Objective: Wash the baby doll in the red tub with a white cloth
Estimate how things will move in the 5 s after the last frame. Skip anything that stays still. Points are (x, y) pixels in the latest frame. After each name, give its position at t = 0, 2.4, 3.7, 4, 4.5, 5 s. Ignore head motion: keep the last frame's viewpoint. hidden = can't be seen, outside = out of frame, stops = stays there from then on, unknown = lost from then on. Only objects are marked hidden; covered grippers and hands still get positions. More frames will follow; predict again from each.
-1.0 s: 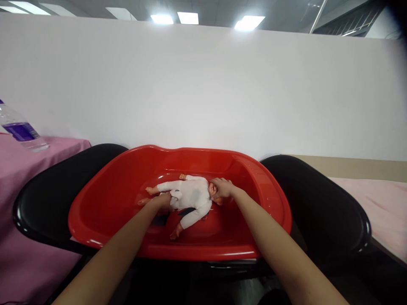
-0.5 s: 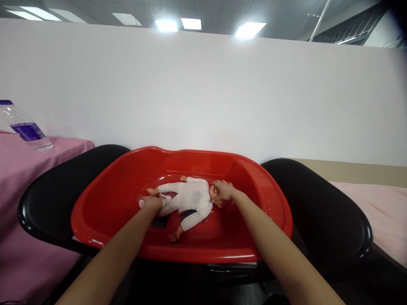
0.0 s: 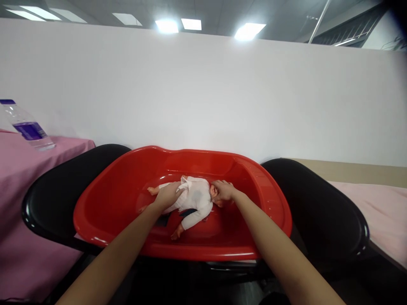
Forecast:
white washcloth: (181, 188) hidden (197, 210) (195, 213) (190, 212) (187, 212)

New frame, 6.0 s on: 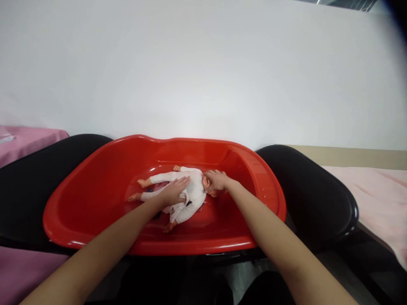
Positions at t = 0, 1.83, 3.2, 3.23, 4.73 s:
white washcloth: (178, 202) hidden (175, 191) (174, 191) hidden

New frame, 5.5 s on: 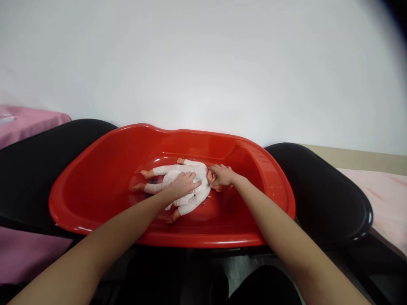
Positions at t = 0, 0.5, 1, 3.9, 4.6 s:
white washcloth: (176, 184) (178, 184) (178, 184) hidden (206, 200)

